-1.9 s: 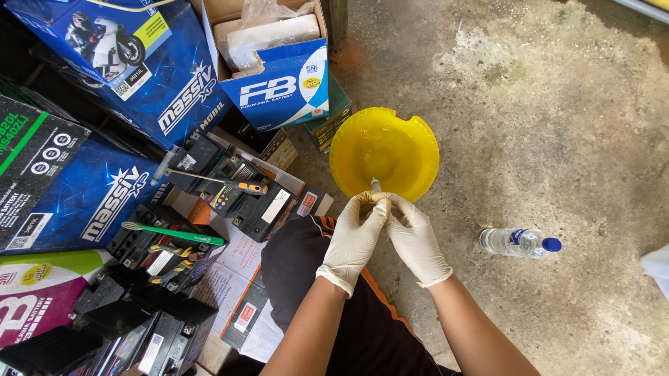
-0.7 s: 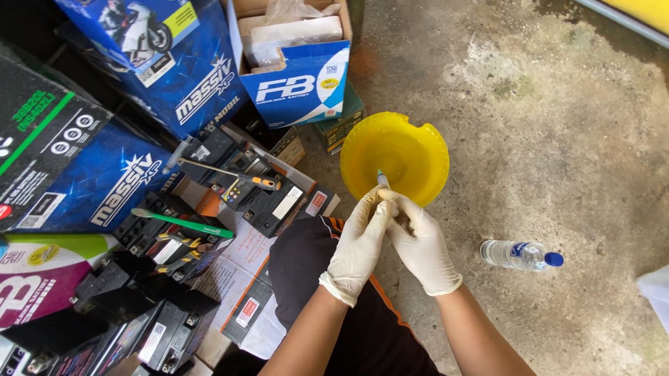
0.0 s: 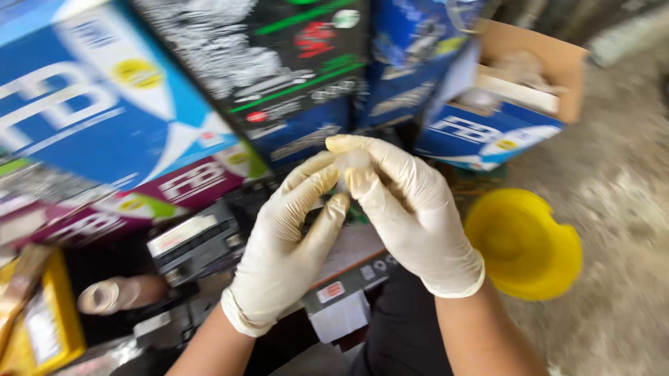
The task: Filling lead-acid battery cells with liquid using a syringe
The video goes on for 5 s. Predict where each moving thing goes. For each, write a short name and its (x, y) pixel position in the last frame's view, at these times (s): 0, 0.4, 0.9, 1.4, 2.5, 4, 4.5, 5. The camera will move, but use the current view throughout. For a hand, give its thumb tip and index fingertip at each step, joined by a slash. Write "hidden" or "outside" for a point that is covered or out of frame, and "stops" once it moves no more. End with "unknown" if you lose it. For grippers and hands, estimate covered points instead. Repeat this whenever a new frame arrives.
clear plastic syringe: (348, 171) (176, 160) (171, 164) (172, 176) (166, 186) (162, 180) stops
left hand: (346, 202)/(354, 168) (193, 188)/(196, 155) (189, 192)/(183, 159) (194, 203)/(185, 172) (190, 207)/(199, 177) (192, 203)/(199, 178) (194, 205)/(201, 179) (189, 206)/(199, 179)
right hand: (358, 176)/(338, 149) (154, 142)/(148, 136) (150, 148)/(146, 146) (155, 174)/(156, 157) (144, 178)/(140, 172) (115, 161)/(124, 154) (110, 165)/(125, 157) (110, 163)/(123, 156)

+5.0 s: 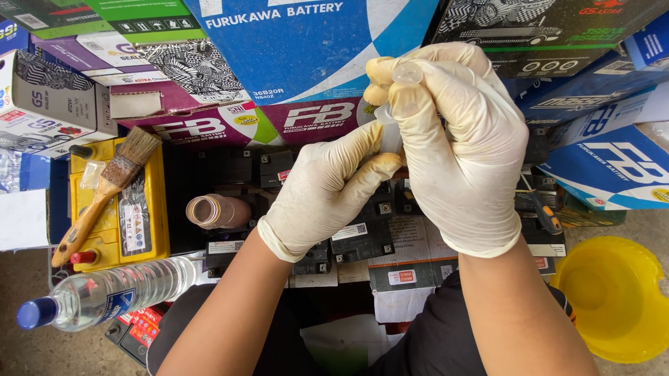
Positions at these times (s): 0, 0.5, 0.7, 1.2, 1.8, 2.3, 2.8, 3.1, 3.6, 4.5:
clear plastic syringe: (391, 123) (392, 123) (388, 124) (389, 121) (385, 124) (537, 139) (631, 317) outside outside (668, 360)
left hand: (394, 162)/(405, 131) (392, 165)/(403, 135) (392, 165)/(401, 138) (391, 165)/(401, 136) (387, 166)/(397, 148) (373, 200)/(386, 145) outside/(643, 311) outside outside outside/(648, 337)
right hand: (403, 86)/(384, 77) (407, 76)/(382, 62) (402, 78)/(377, 64) (401, 70)/(377, 58) (396, 68)/(373, 53) (649, 116)/(605, 56) (580, 363)/(607, 359) outside outside/(645, 354) (632, 364)/(656, 341)

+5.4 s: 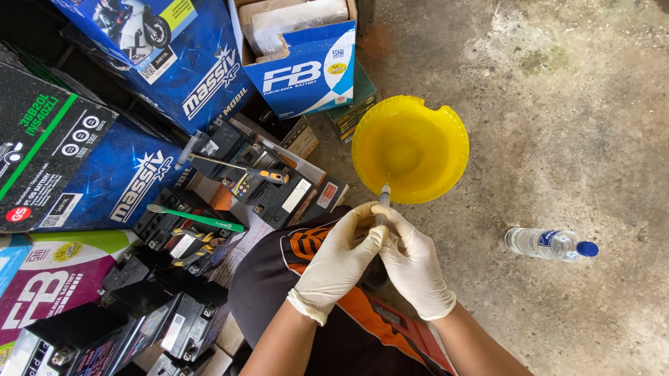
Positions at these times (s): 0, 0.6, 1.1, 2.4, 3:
clear plastic syringe: (383, 207) (382, 204) (364, 199) outside outside
left hand: (385, 229)/(391, 213) (378, 224)/(380, 214) (360, 225)/(365, 198) outside outside
right hand: (377, 231)/(371, 210) (372, 230)/(364, 213) (353, 223)/(346, 199) outside outside

